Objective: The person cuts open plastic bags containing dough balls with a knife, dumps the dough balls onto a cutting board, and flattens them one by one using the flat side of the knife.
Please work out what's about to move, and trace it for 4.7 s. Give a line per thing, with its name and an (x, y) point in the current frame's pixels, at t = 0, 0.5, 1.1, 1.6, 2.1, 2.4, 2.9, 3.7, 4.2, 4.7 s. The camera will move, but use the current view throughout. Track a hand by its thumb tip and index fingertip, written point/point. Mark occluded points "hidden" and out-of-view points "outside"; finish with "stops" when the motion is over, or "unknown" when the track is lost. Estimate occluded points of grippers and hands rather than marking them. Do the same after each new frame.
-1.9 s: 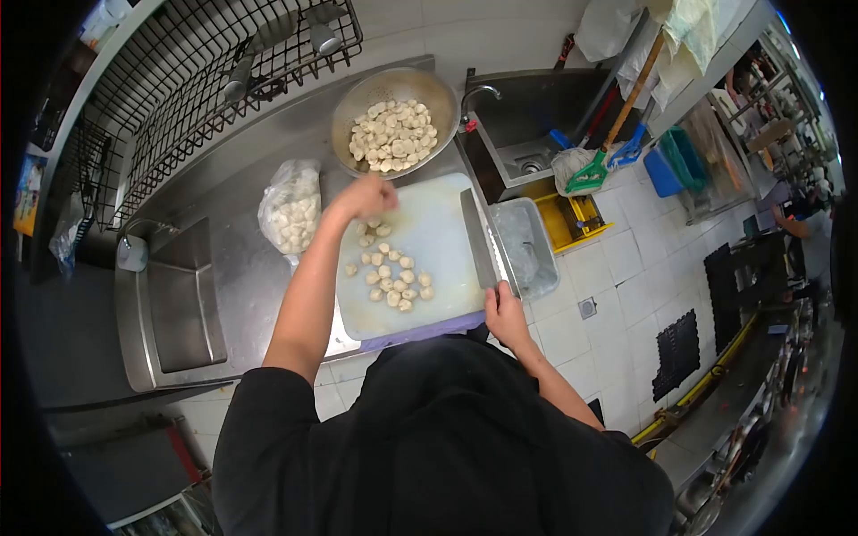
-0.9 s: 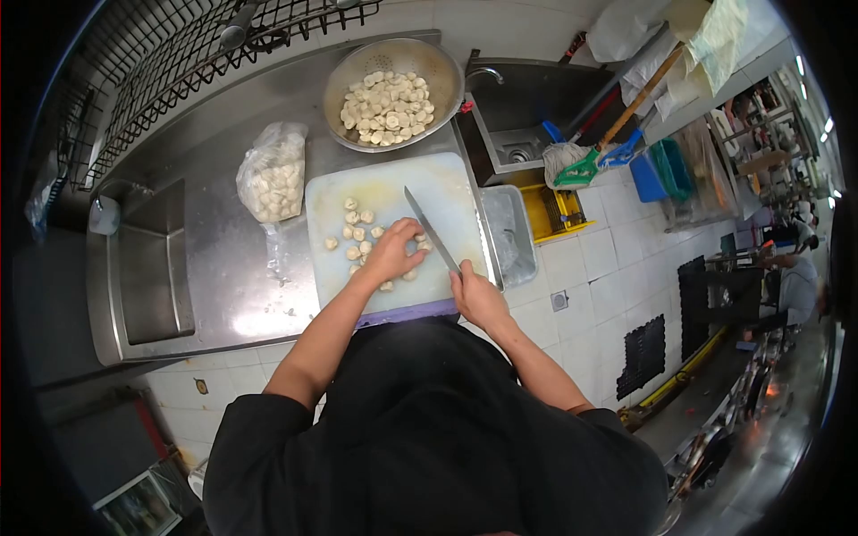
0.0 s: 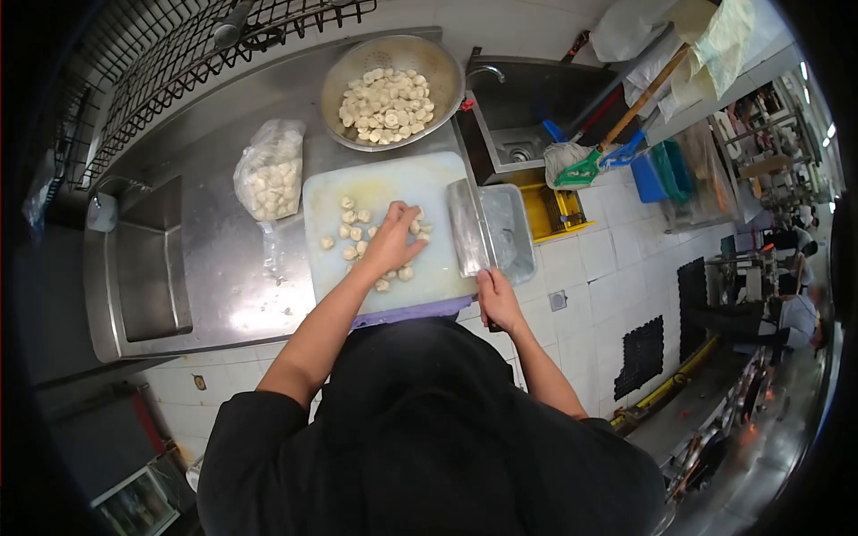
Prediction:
large kitchen knife: (469, 234) (451, 228) (448, 250) (428, 243) (435, 230) (428, 241) (411, 223) (451, 250) (451, 234) (432, 256)
left hand: (423, 244)/(419, 213) (433, 199)/(429, 172) (404, 259)/(412, 251) (417, 246)/(421, 236) (402, 244)/(407, 229) (402, 242)/(404, 233) (400, 241)/(401, 233) (435, 230)/(431, 204) (402, 254)/(407, 241) (409, 251)/(411, 240)
right hand: (480, 273)/(478, 284) (467, 273)/(466, 284) (463, 296)/(470, 297) (446, 282)/(455, 282) (451, 274)/(462, 275) (452, 283)/(461, 284) (432, 262)/(440, 262) (465, 285)/(463, 296) (468, 274)/(476, 277) (457, 294)/(466, 296)

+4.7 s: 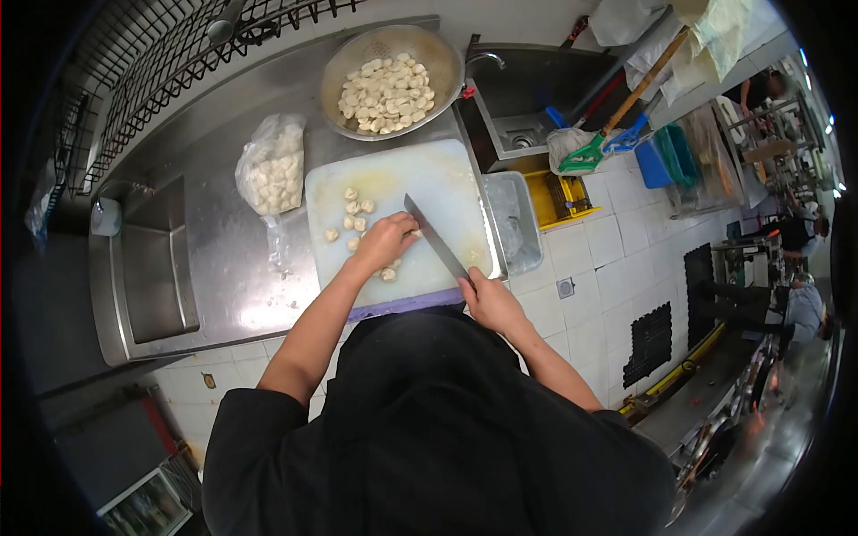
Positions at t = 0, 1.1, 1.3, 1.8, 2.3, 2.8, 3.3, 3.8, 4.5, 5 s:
large kitchen knife: (437, 244) (428, 231) (426, 237) (414, 195) (423, 229) (416, 224) (403, 215) (408, 231) (406, 235) (400, 240)
left hand: (413, 240)/(415, 229) (409, 240)/(407, 224) (407, 240)/(406, 225) (410, 234)/(411, 221) (381, 225)/(383, 203) (404, 236)/(399, 215) (404, 237)/(399, 215) (381, 247)/(385, 229) (385, 258)/(385, 237) (388, 269)/(387, 249)
right hand: (463, 281)/(472, 283) (454, 268)/(464, 270) (455, 275)/(465, 276) (434, 237)/(445, 238) (443, 265)/(451, 268) (439, 264)/(449, 263) (424, 251)/(434, 250) (432, 270)/(442, 269) (431, 276)/(443, 275) (418, 283)/(431, 285)

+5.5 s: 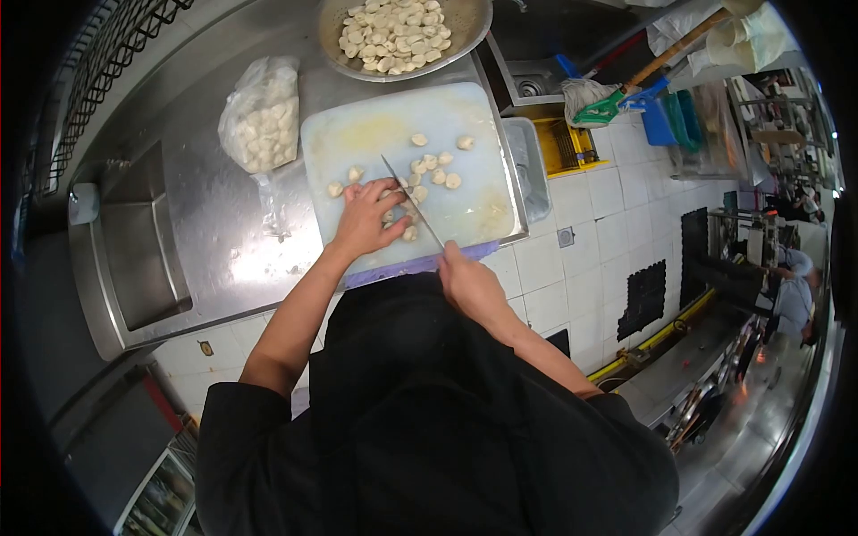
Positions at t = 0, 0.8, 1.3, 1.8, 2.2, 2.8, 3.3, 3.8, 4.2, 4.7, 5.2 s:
large kitchen knife: (414, 206) (425, 195) (420, 196) (408, 193) (407, 188) (387, 176) (406, 195) (401, 190) (391, 192) (387, 218) (374, 174)
left hand: (406, 223)/(402, 201) (370, 217)/(373, 180) (396, 222)/(392, 193) (401, 217)/(392, 193) (406, 213)/(393, 192) (403, 209)/(392, 191) (377, 200)/(370, 173) (385, 216)/(376, 194) (378, 221)/(375, 201) (374, 220)/(371, 199) (381, 231)/(373, 197)
right hand: (439, 260)/(451, 260) (449, 240)/(461, 245) (438, 241)/(448, 243) (432, 238)/(444, 237) (433, 234)/(445, 231) (415, 218)/(424, 212) (433, 238)/(441, 238) (428, 233)/(439, 231) (417, 241)/(430, 238) (407, 273)/(420, 273) (388, 218)/(400, 216)

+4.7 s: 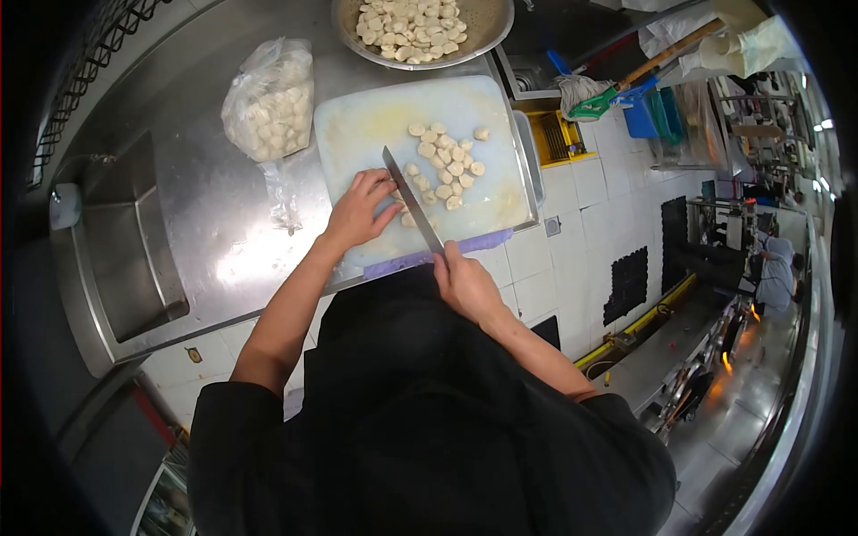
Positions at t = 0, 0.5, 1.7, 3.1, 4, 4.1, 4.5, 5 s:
large kitchen knife: (414, 206) (401, 162) (458, 185) (417, 167) (498, 174) (492, 175) (494, 161) (546, 123)
batch of loose dough balls: (442, 167) (442, 167) (442, 167) (442, 167) (436, 162) (438, 164) (451, 150) (438, 179)
left hand: (397, 208)/(395, 187) (405, 220)/(397, 186) (432, 211)/(416, 193) (415, 206)/(404, 193) (492, 151)/(470, 125) (488, 151)/(467, 128) (491, 133)/(487, 118) (478, 67)/(468, 63)
right hand: (438, 260)/(449, 260) (414, 206)/(424, 204) (482, 228)/(490, 229) (451, 206)/(458, 201) (500, 212)/(493, 220) (489, 211)/(485, 218) (488, 200)/(483, 202) (543, 172)/(537, 184)

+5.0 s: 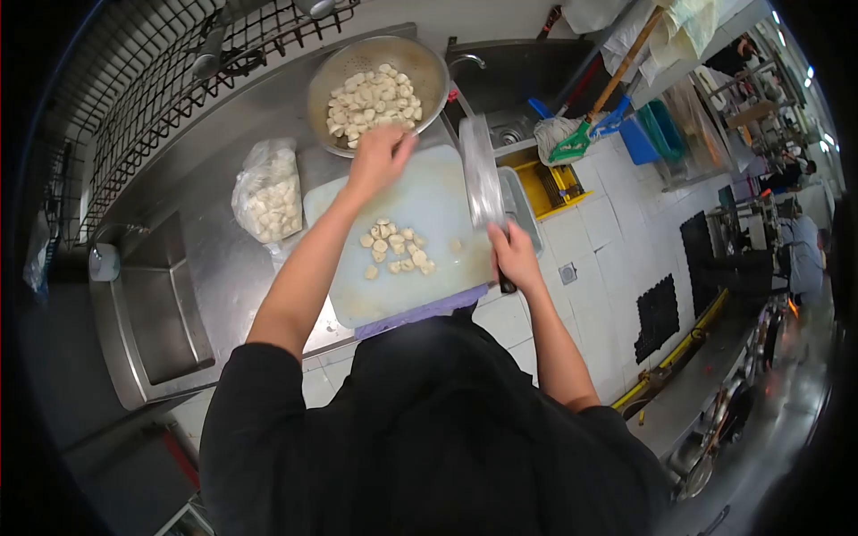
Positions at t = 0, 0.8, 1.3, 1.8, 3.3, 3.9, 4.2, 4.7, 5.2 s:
large kitchen knife: (483, 181) (419, 251) (451, 207) (407, 276) (364, 237) stops
large translucent plastic bag: (267, 192) (267, 192) (267, 192) (267, 192) (268, 203) (256, 254) (271, 255) stops
left hand: (414, 145)/(410, 141) (418, 226)/(402, 211) (397, 120)/(390, 129) (380, 240)/(371, 238) (243, 196)/(247, 197) (236, 248)/(235, 236) (241, 229)/(241, 224) (259, 235)/(249, 229) (223, 234)/(216, 249)
right hand: (490, 227)/(490, 239) (429, 283)/(430, 289) (473, 247)/(472, 256) (428, 301)/(433, 307) (320, 260)/(332, 242) (269, 260)/(262, 251) (297, 278)/(291, 271) (268, 286)/(268, 273) (280, 264)/(295, 268)

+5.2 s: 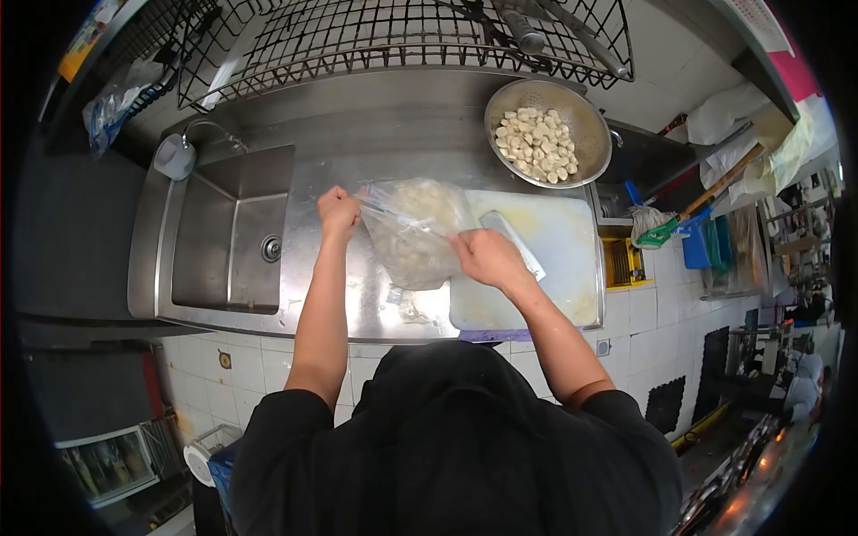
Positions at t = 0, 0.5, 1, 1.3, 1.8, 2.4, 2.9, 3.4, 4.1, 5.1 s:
large kitchen knife: (519, 244) (519, 244) (519, 244) (519, 244) (535, 256) (652, 275) (549, 271) (571, 327) (604, 248) (604, 248)
large translucent plastic bag: (416, 232) (414, 233) (415, 227) (410, 225) (451, 231) stops
clear packet of dough balls: hidden (425, 251) (407, 263) (431, 248) (565, 194) (537, 266) (542, 266) (527, 261) (527, 267) (563, 253)
left hand: (364, 189)/(348, 199) (381, 191)/(374, 183) (409, 267)/(396, 242) (395, 255)/(398, 245) (545, 206)/(534, 198) (514, 255)/(511, 259) (502, 274)/(500, 288) (473, 258)/(471, 273) (554, 243)/(540, 234) (579, 222)/(574, 214)
right hand: (452, 244)/(460, 253) (458, 271)/(454, 242) (422, 277)/(422, 259) (440, 264)/(453, 234) (554, 304)/(558, 300) (629, 326)/(629, 333) (552, 307)/(552, 314) (589, 367)/(598, 365) (543, 271)/(540, 286) (571, 258)/(569, 257)

